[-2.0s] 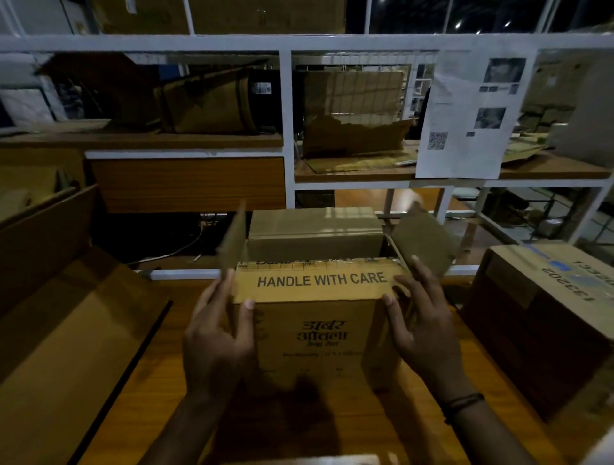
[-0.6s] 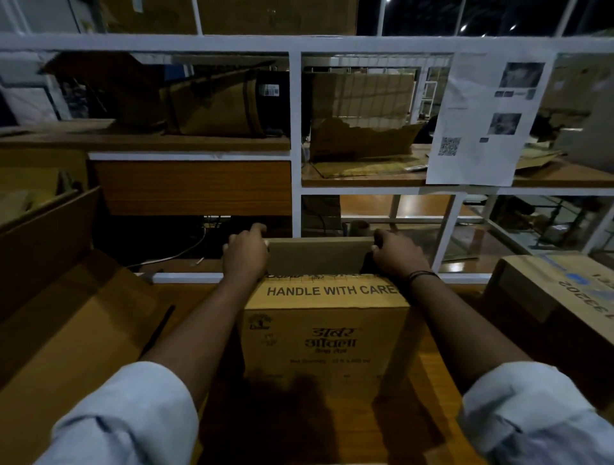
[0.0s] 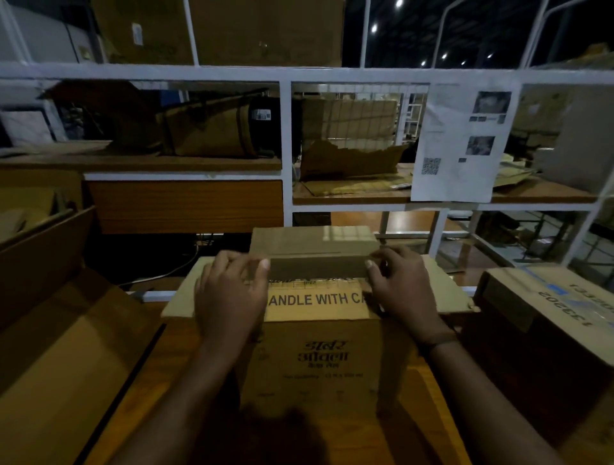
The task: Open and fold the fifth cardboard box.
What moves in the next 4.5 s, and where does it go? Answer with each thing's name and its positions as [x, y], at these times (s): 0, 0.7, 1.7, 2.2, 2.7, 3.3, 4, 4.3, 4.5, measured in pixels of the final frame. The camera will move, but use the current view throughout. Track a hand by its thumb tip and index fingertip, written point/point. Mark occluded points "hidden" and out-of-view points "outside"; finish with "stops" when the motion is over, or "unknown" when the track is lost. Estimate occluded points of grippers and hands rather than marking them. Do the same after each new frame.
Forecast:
Dabur Amla cardboard box: [321, 321] [321, 325] [318, 340] [300, 274] [245, 210] outside outside outside outside
left hand: [263, 263]/[257, 259] [277, 373]/[256, 333] [289, 381]/[260, 319] [267, 314]/[227, 250] [196, 262]/[139, 184] outside outside outside outside
right hand: [369, 264]/[373, 255] [368, 373]/[395, 326] [343, 373]/[361, 313] [326, 305]/[345, 246] [277, 254]/[298, 191] [65, 204]/[115, 120] outside outside outside

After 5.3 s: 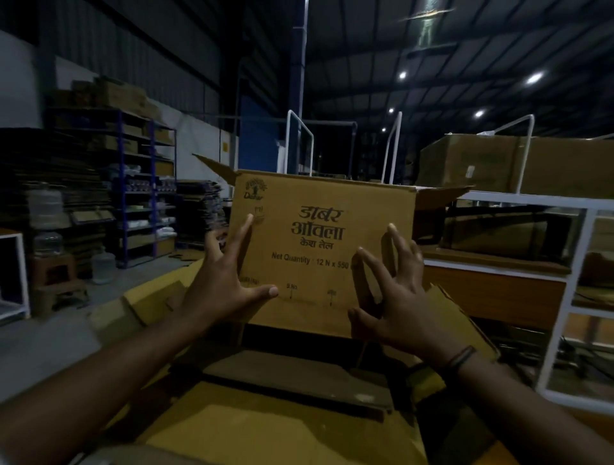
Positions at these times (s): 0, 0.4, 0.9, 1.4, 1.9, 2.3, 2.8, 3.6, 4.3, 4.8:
Dabur Amla cardboard box: [319, 254] [303, 286] [305, 288] [299, 297] [287, 313] [291, 314] [287, 320] [291, 323] [295, 318] [299, 320]
left hand: [278, 291]/[247, 215] [249, 332]/[207, 270] [244, 342]/[224, 311] [242, 327]/[224, 307] [249, 326]/[230, 281] [241, 315]/[235, 296] [210, 297]/[234, 323] [274, 334]/[277, 332] [275, 335]/[261, 313] [295, 331]/[272, 311]
right hand: [352, 312]/[359, 251] [329, 350]/[373, 285] [326, 356]/[371, 305] [339, 350]/[366, 316] [323, 333]/[347, 285] [323, 334]/[348, 325] [365, 319]/[351, 350] [271, 345]/[282, 339] [317, 336]/[347, 334] [320, 342]/[350, 342]

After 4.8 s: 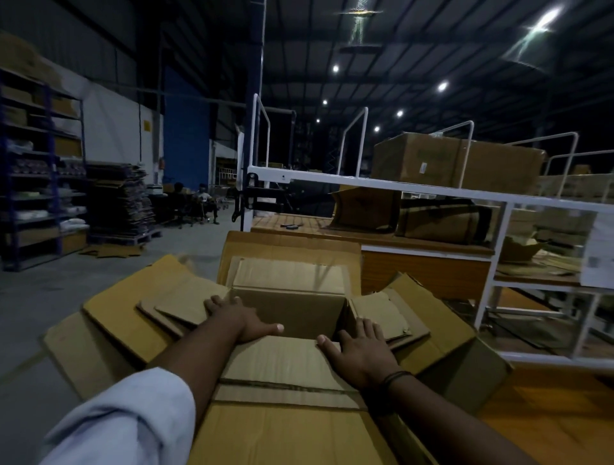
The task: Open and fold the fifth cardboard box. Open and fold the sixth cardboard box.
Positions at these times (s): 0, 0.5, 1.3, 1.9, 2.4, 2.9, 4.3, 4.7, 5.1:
Dabur Amla cardboard box: [288, 316] [284, 315] [275, 316] [278, 318] [276, 319] [301, 316] hidden hidden hidden
left hand: [286, 328]/[252, 309] [274, 310]/[243, 310] [266, 305]/[237, 306] [262, 310]/[230, 307] [258, 312]/[230, 310] [308, 309]/[283, 304] outside outside outside
right hand: [321, 336]/[339, 332] [317, 327]/[335, 321] [305, 302]/[325, 289] [303, 312]/[331, 304] [299, 331]/[327, 326] [364, 339]/[379, 307] outside outside outside

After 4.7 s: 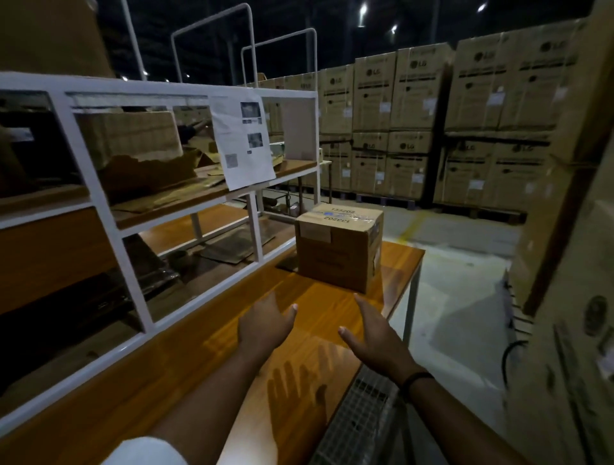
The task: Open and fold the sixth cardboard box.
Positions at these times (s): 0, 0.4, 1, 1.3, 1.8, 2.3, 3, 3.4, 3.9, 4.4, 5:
Aveeno Baby cardboard box: [339, 245] [339, 245] [340, 249] [332, 248] [296, 261] [236, 299] [218, 303] [212, 309] [222, 329] [221, 341] [224, 345]
left hand: [296, 302]/[277, 294] [299, 262]/[288, 254] [326, 224]/[307, 212] [322, 225]/[302, 216] [302, 246]/[276, 235] [254, 288]/[202, 293] [221, 319]/[191, 314] [199, 303]/[143, 272] [170, 285]/[135, 252] [174, 296]/[161, 279] [143, 289]/[133, 282]
right hand: [338, 327]/[356, 293] [336, 277]/[352, 250] [353, 244]/[356, 228] [355, 239]/[359, 229] [333, 237]/[339, 231] [290, 272]/[293, 252] [275, 277]/[274, 250] [255, 258]/[258, 222] [254, 244]/[253, 220] [223, 285]/[219, 266] [228, 283]/[233, 261]

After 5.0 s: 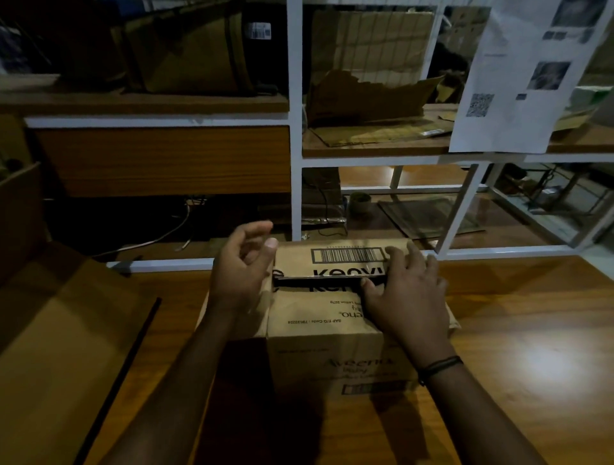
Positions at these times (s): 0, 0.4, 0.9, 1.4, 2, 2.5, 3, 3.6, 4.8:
Aveeno Baby cardboard box: [341, 321] [339, 323] [341, 319] [340, 319] [341, 316] [342, 316] [344, 317] [346, 320] [348, 307]
left hand: [269, 241]/[268, 227] [314, 280]/[320, 273] [318, 255]/[326, 231] [314, 253]/[321, 238] [309, 255]/[320, 241] [306, 252]/[318, 239] [309, 251]/[319, 240] [307, 253]/[317, 241] [396, 290]/[378, 272]
right hand: [364, 281]/[388, 255] [367, 275]/[377, 283] [366, 275]/[371, 267] [331, 275]/[328, 237] [344, 248]/[346, 237] [365, 246]/[365, 236] [373, 241]/[372, 240] [337, 301]/[336, 298] [424, 274]/[428, 273]

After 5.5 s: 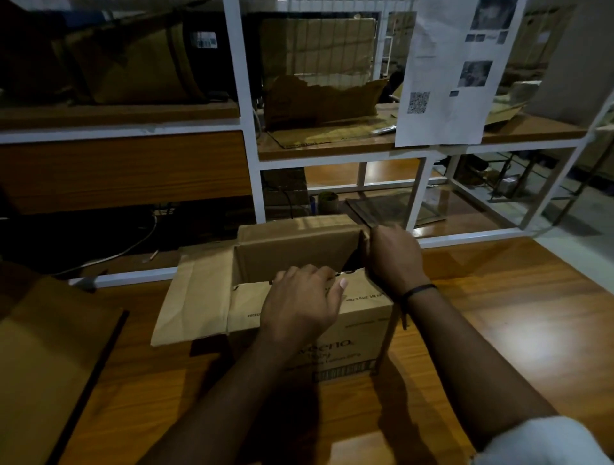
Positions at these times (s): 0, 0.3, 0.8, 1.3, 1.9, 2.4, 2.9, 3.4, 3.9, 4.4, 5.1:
Aveeno Baby cardboard box: [307, 302] [307, 300] [304, 293] [305, 289] [304, 287] [306, 282] [305, 279] [296, 286] [277, 292] [276, 297] [283, 315]
left hand: [343, 277]/[334, 270] [335, 265]/[328, 236] [305, 327]/[301, 298] [268, 380]/[280, 330] [266, 356]/[278, 313] [266, 363]/[277, 305] [265, 353]/[277, 301] [268, 331]/[277, 297] [193, 300]/[206, 274] [218, 362]/[218, 332] [238, 376]/[227, 324]
right hand: [365, 247]/[367, 243] [377, 224]/[371, 234] [347, 316]/[341, 310] [310, 402]/[304, 334] [329, 365]/[322, 315] [327, 342]/[322, 309] [323, 313]/[324, 304] [335, 298]/[335, 300] [404, 260]/[398, 242] [349, 326]/[362, 298] [326, 371]/[352, 306]

